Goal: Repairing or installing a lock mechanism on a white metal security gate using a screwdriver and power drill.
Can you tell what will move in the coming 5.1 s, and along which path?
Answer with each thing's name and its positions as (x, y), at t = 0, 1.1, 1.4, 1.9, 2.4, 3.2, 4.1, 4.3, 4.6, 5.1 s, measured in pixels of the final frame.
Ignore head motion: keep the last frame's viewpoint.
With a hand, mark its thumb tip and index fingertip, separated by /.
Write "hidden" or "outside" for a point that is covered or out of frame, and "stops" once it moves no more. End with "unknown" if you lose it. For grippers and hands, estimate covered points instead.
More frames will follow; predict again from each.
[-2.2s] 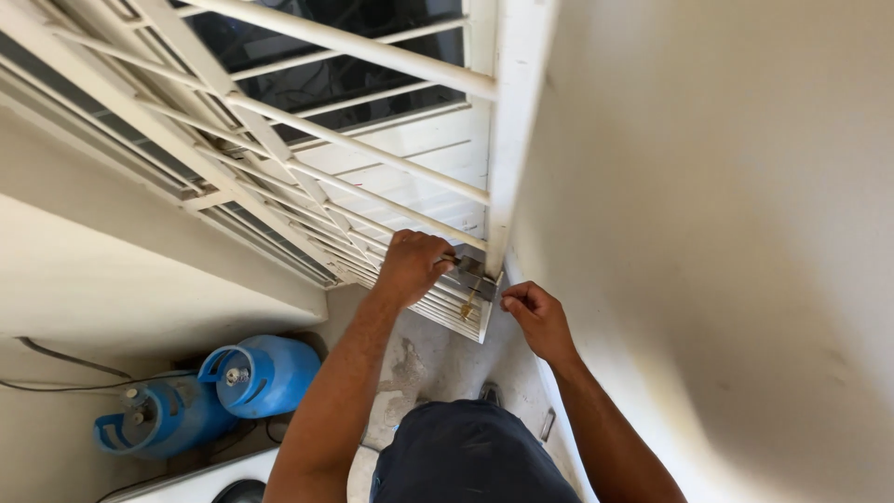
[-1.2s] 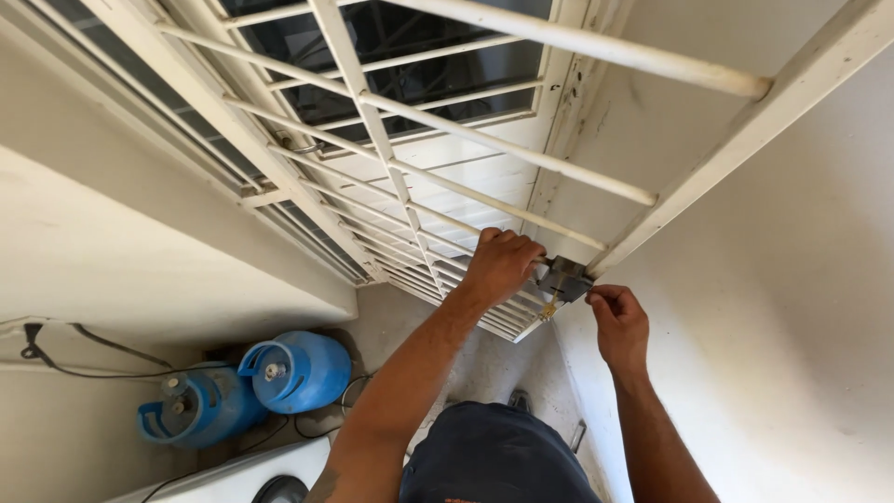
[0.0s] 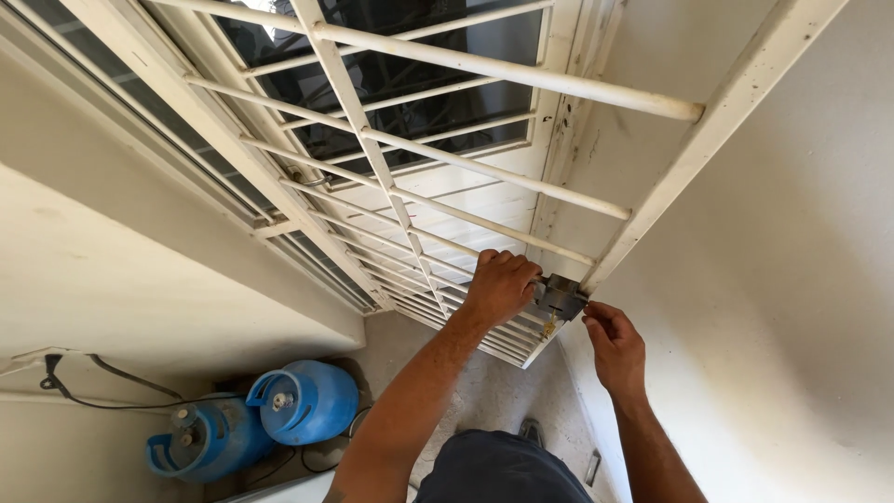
right hand: (592, 320)/(592, 304) (593, 309)/(595, 295) (586, 307)/(593, 291) (582, 303)/(590, 288) (582, 297)/(592, 283) (582, 296)/(593, 283) (580, 303)/(588, 287) (581, 303)/(587, 288) (581, 302)/(586, 289) (570, 321)/(582, 305)

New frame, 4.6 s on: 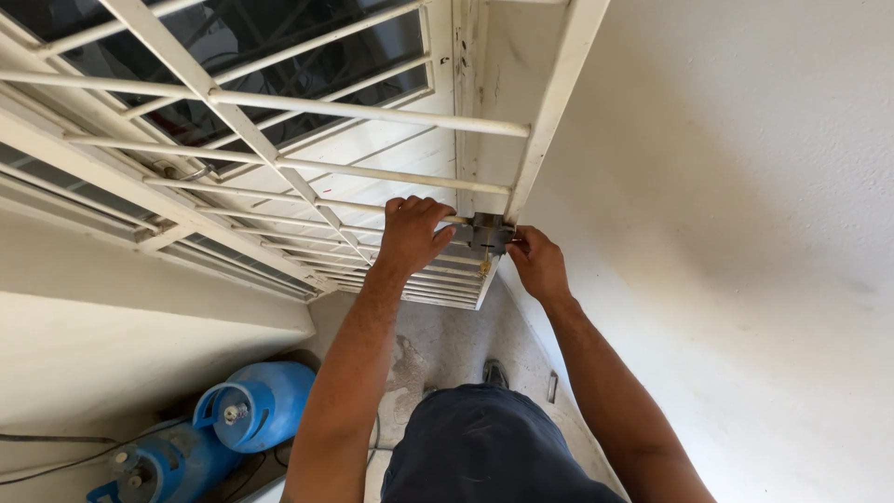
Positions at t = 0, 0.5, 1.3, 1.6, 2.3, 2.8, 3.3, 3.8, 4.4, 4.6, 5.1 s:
white metal security gate: (317, 203) (313, 207) (319, 189) (322, 164) (302, 100) (308, 86) stops
bunch of brass keys: (485, 265) (485, 265) (485, 265) (490, 193) (453, 73) (459, 66) (455, 61) stops
left hand: (450, 229)/(450, 213) (459, 230)/(443, 219) (459, 204)/(447, 191) (457, 162)/(441, 161) (417, 55)/(403, 73) (425, 53)/(408, 65) (419, 51)/(401, 55) stops
right hand: (510, 247)/(513, 232) (501, 269)/(510, 250) (495, 257)/(503, 245) (489, 202)/(488, 202) (458, 93)/(451, 105) (456, 88)/(465, 83) (448, 84)/(460, 82) (452, 75)/(459, 87) stops

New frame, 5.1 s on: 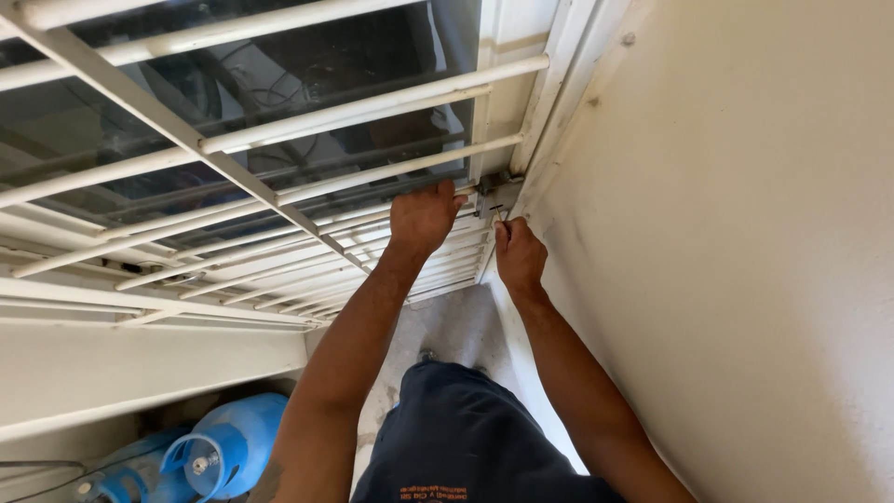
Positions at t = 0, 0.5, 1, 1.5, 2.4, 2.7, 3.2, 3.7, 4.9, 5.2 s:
bunch of brass keys: (501, 221) (499, 219) (498, 224) (502, 224) (502, 224) (502, 222) (505, 218) (501, 221) (502, 239) (503, 227)
left hand: (462, 199)/(442, 198) (485, 208)/(453, 196) (483, 202)/(455, 192) (487, 207)/(455, 199) (459, 200)/(439, 200) (460, 201)/(440, 199) (456, 206)/(441, 196) (459, 204)/(444, 196) (460, 222)/(448, 215) (458, 208)/(443, 205)
right hand: (499, 223)/(506, 231) (498, 219)/(497, 230) (496, 221)/(491, 234) (496, 224)/(490, 240) (494, 228)/(508, 222) (497, 221)/(500, 226) (507, 223)/(511, 225) (503, 223)/(510, 226) (507, 240)/(492, 259) (505, 228)/(493, 246)

